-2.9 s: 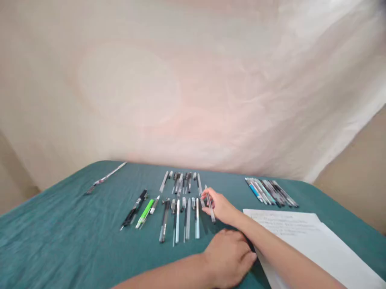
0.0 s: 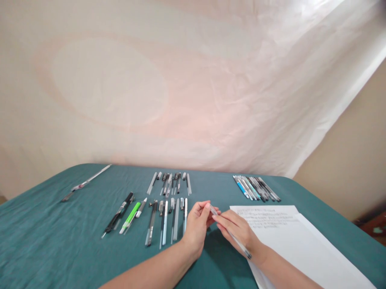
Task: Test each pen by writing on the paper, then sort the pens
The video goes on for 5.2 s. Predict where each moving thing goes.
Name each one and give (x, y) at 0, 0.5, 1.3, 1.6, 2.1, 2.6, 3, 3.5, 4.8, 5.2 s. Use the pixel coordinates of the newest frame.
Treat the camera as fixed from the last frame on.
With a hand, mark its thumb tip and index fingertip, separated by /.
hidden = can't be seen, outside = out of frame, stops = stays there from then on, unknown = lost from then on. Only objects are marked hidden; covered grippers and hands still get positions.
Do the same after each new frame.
clear pen with dark end: (230, 233) (223, 219) (235, 183) (235, 183) (236, 186) stops
clear pen cap: (213, 210) (206, 208) (231, 177) (232, 177) (230, 177) (230, 177) (230, 177) (230, 177) hidden hidden
clear pen barrel: (189, 183) (189, 183) (189, 183) (189, 183) (189, 183) (194, 186) (206, 194) (215, 202) (198, 206) (202, 208)
thin black ink refill: (187, 186) (187, 186) (187, 186) (187, 186) (187, 186) (196, 191) (204, 195) (211, 198) (227, 209) (220, 210)
left hand: (210, 204)/(211, 205) (205, 203)/(205, 205) (207, 206)/(205, 203) (208, 206)/(207, 204) (207, 207)/(207, 205) (205, 207)/(206, 205) (208, 206)/(206, 205) (220, 211)/(215, 211) (212, 206)/(212, 208) (217, 210)/(216, 211)
right hand: (223, 226)/(213, 218) (233, 228)/(227, 222) (240, 188)/(243, 191) (240, 189)/(243, 189) (202, 187)/(205, 185) (194, 186)/(195, 182) (206, 195)/(206, 198) (212, 203)/(212, 205) (246, 215)/(244, 219) (239, 216)/(236, 217)

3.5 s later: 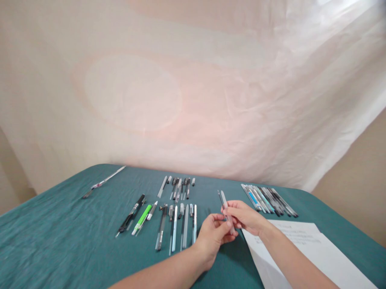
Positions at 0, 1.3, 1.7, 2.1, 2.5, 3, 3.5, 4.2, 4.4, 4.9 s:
clear pen barrel: (227, 212) (211, 214) (215, 217) (220, 221) (220, 222) (220, 221) stops
thin black ink refill: (223, 207) (241, 220) (233, 220) hidden hidden hidden hidden hidden hidden hidden
small black pen end plug: hidden (193, 185) (193, 185) (193, 185) (193, 185) hidden hidden (244, 223) stops
left hand: (233, 221)/(227, 220) (224, 215)/(224, 217) (230, 220)/(228, 221) (233, 224)/(232, 224) (234, 227)/(233, 225) (234, 228)/(233, 226) (234, 226)/(233, 225) (231, 220)/(228, 221) (232, 222)/(229, 222) (233, 223)/(230, 223)
right hand: (223, 212)/(223, 214) (260, 229)/(259, 233) (253, 229)/(249, 230) (234, 191)/(233, 196) (200, 188)/(194, 185) (197, 188)/(197, 188) (215, 195)/(213, 193) (249, 230)/(244, 228) (247, 231)/(243, 231) (246, 230)/(243, 228)

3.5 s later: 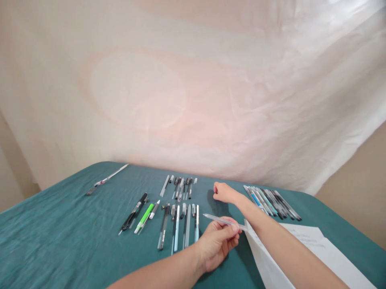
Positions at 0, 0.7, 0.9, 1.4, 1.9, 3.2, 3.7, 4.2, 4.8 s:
right hand: (217, 195)/(215, 193) (253, 232)/(248, 230) (250, 233)/(246, 233) (250, 232)/(246, 230) (248, 231)/(247, 231) (247, 224)/(246, 237) (247, 226)/(245, 235) (247, 229)/(245, 232) (247, 227)/(246, 240)

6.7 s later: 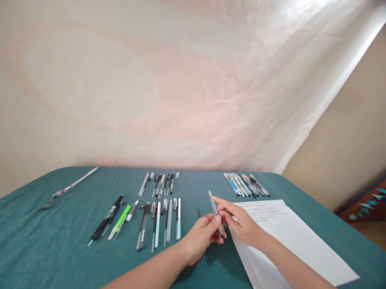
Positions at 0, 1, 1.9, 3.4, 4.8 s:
clear pen barrel: (216, 214) (296, 215) (295, 218) (294, 218) (283, 218)
small black pen end plug: (222, 235) (319, 219) (317, 216) (315, 216) (302, 234)
left hand: (220, 216)/(225, 227) (244, 269)/(247, 243) (244, 266)/(247, 244) (244, 267)/(246, 243) (234, 249)/(236, 240)
right hand: (224, 213)/(214, 200) (277, 210)/(276, 213) (279, 215)/(281, 221) (279, 215)/(282, 222) (266, 206)/(259, 204)

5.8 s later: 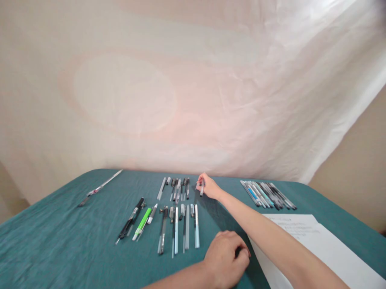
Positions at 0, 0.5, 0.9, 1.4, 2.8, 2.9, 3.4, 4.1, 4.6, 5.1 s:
clear pen barrel: (203, 188) (260, 231) (261, 241) (268, 254) (273, 262) (274, 262) (268, 251) (263, 193) (288, 194) (288, 195)
small black pen end plug: (289, 258) (263, 257) (256, 273) outside outside outside (276, 278) hidden hidden hidden
clear pen cap: (198, 184) (237, 219) (235, 223) (227, 216) (236, 226) (237, 226) (231, 221) (243, 182) (277, 185) hidden
left hand: (245, 254)/(251, 259) (231, 222)/(239, 227) (239, 225)/(237, 217) (226, 212)/(227, 212) (233, 218)/(232, 219) (233, 219)/(232, 220) (227, 213)/(227, 213) (220, 209)/(216, 207) (222, 210)/(222, 210) (222, 212)/(225, 214)
right hand: (198, 189)/(199, 182) (241, 226)/(245, 216) (242, 239)/(242, 226) (248, 245)/(243, 236) (244, 243)/(234, 232) (244, 244)/(234, 233) (240, 239)/(230, 228) (273, 203)/(272, 208) (294, 201)/(297, 206) (269, 192)/(268, 191)

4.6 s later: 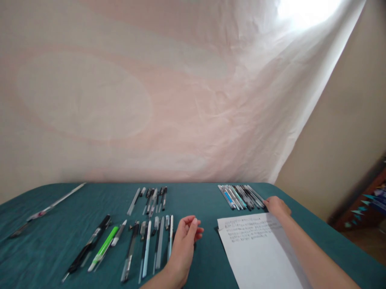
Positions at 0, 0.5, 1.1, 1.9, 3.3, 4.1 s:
white and pale blue pen barrel: (171, 236) (171, 236) (171, 236) (191, 225) (200, 225) (202, 236)
thin black ink refill: (169, 244) (169, 244) (169, 244) (190, 226) (201, 217) (216, 188)
left hand: (196, 220)/(197, 219) (196, 223)/(199, 224) (201, 237)/(208, 253) (200, 232)/(208, 248) (192, 222)/(190, 218) (205, 227)/(209, 226)
right hand: (264, 202)/(266, 206) (242, 196)/(241, 195) (169, 229)/(168, 228) (195, 239)/(192, 233) (199, 226)/(202, 232) (210, 194)/(207, 197)

